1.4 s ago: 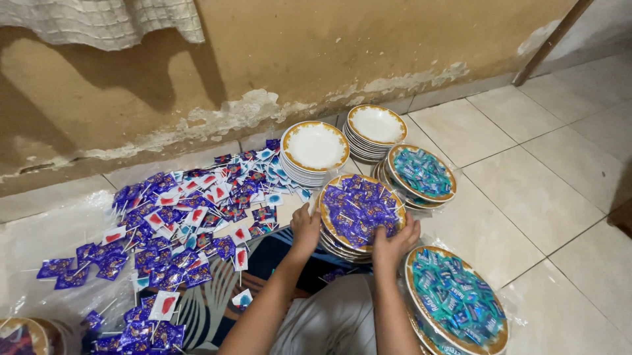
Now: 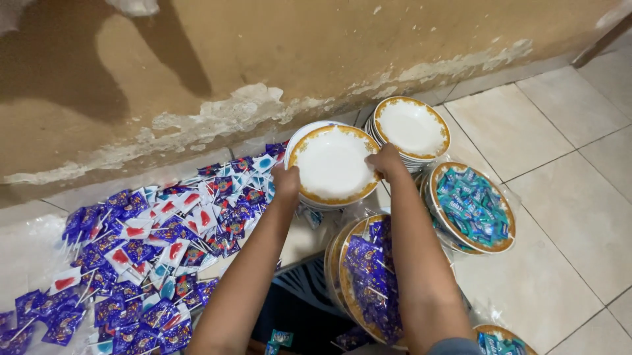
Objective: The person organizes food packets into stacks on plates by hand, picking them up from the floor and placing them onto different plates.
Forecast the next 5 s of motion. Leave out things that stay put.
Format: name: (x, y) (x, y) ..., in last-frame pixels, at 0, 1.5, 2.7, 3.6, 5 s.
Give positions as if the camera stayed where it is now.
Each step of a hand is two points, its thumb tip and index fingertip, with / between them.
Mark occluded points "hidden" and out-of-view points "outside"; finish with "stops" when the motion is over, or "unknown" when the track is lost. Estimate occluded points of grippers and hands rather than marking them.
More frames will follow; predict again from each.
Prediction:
gold-rimmed white plate: (334, 165) (225, 354) (225, 354) (225, 354) outside
clear plastic bag: hidden outside outside outside (135, 347)
left hand: (295, 168)/(283, 165) outside outside outside outside
right hand: (367, 159)/(375, 157) (210, 328)/(209, 310) (74, 336)/(70, 331) outside outside/(226, 350)

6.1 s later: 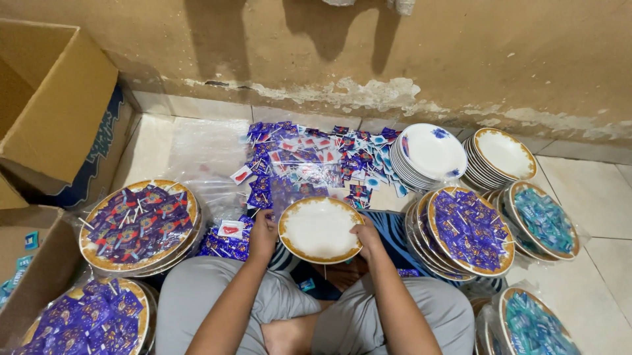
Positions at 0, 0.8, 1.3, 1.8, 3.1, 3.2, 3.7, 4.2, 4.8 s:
gold-rimmed white plate: (321, 230) (322, 215) (329, 203) (323, 202) (313, 201) (313, 203) (313, 205) (313, 204) (313, 213)
clear plastic bag: (306, 187) (318, 201) (329, 210) (326, 213) (315, 213) (316, 214) (315, 217) stops
left hand: (279, 224)/(272, 213) (301, 245)/(291, 227) (324, 257)/(328, 255) (297, 237)/(299, 235) (280, 223)/(286, 225) (277, 220)/(280, 219) (294, 240)/(283, 231) (285, 226)/(282, 221) (272, 214)/(276, 215)
right hand: (350, 229)/(354, 214) (341, 227)/(345, 231) (334, 223)/(339, 221) (329, 230)/(337, 221) (350, 226)/(349, 220) (355, 225)/(359, 221) (346, 238)/(354, 227) (350, 229)/(349, 221) (352, 224)/(349, 222)

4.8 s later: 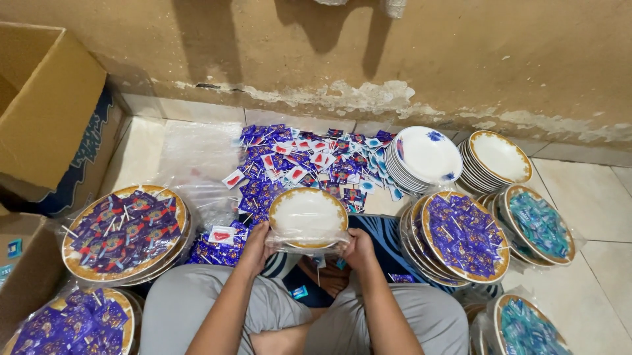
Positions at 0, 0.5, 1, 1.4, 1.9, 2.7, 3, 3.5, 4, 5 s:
gold-rimmed white plate: (308, 218) (309, 208) (305, 213) (312, 220) (315, 214) (309, 224) (297, 252) (289, 240) (291, 247) (291, 247)
clear plastic bag: (308, 226) (309, 219) (307, 223) (312, 226) (315, 224) (313, 232) (305, 258) (298, 247) stops
left hand: (266, 220)/(270, 221) (283, 250)/(275, 234) (273, 230)/(269, 226) (273, 220)/(265, 224) (284, 238)/(282, 232) (309, 251)/(303, 227) (301, 269)/(306, 256) (305, 256)/(292, 242) (264, 203)/(255, 185) (299, 191)/(299, 176)
right hand: (347, 230)/(345, 227) (335, 236)/(340, 232) (346, 232)/(349, 226) (348, 233)/(351, 235) (343, 239)/(348, 233) (348, 236)/(344, 235) (337, 243)/(332, 243) (334, 238)/(329, 234) (285, 188)/(284, 175) (296, 165)/(301, 151)

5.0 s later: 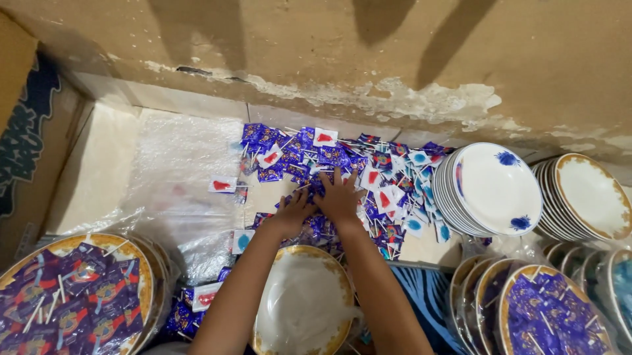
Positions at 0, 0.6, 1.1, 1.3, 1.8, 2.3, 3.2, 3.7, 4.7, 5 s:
gold-rimmed white plate: (301, 301) (301, 301) (298, 293) (292, 292) (279, 286) stops
clear plastic bag: (309, 305) (309, 305) (306, 298) (298, 298) (288, 287) stops
purple lollipop packet: hidden hidden hidden hidden hidden (368, 290) (284, 287) (265, 291) stops
purple and white packet with blue lollipop: hidden hidden hidden hidden hidden hidden hidden hidden (342, 312) (304, 311)
left hand: (315, 231)/(316, 206) (298, 237)/(302, 226) (311, 335)/(307, 324) (292, 332)/(301, 326) (301, 322)/(292, 302) (255, 311)/(257, 303) (311, 344)/(294, 319) (305, 334)/(292, 306) stops
right hand: (314, 196)/(321, 175) (350, 239)/(350, 223) outside (343, 352)/outside (360, 280)/(367, 277) (395, 294)/(395, 292) (306, 307)/(311, 301) (340, 298)/(340, 289) (381, 320)/(376, 315) (332, 319)/(332, 314)

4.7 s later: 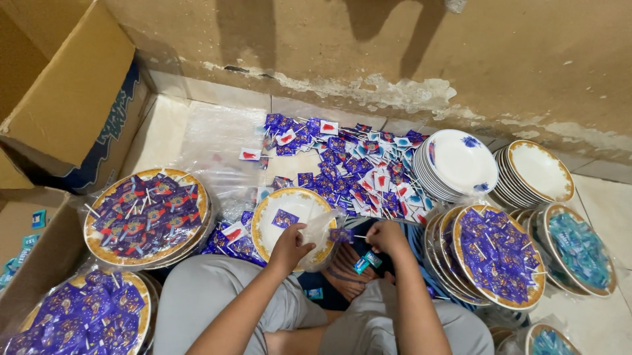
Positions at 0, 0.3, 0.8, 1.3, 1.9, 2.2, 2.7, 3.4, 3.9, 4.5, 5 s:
purple and white packet with blue lollipop: (341, 237) (312, 235) hidden hidden (358, 232) (354, 223) (358, 236) stops
purple lollipop packet: hidden hidden hidden hidden hidden hidden hidden (355, 220) (287, 238) (277, 239) (277, 239)
left hand: (315, 247)/(304, 229) (316, 245)/(306, 228) (317, 245)/(307, 226) (285, 218)/(283, 212) (250, 223)/(251, 221) stops
right hand: (369, 240)/(366, 239) (333, 239)/(333, 237) (313, 237)/(313, 239) (356, 239)/(354, 233) (381, 236)/(382, 236) (385, 237)/(385, 237) (370, 214)/(374, 214) (377, 230)/(377, 226) (311, 243)/(313, 243) (319, 237)/(317, 234) (371, 216)/(372, 215)

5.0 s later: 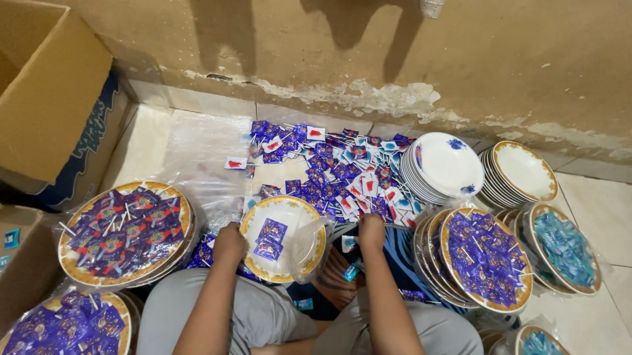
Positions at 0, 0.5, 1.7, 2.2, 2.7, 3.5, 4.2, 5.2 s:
purple lollipop packet: hidden (341, 234) (272, 235) stops
purple lollipop packet: hidden hidden hidden hidden hidden (380, 207) (379, 205) (313, 240)
right hand: (363, 221)/(363, 220) (371, 241)/(369, 243) (307, 237)/(306, 233) (351, 214)/(351, 212) (367, 216)/(367, 215) (312, 232)/(315, 237) (374, 216)/(374, 216) (334, 247)/(332, 245)

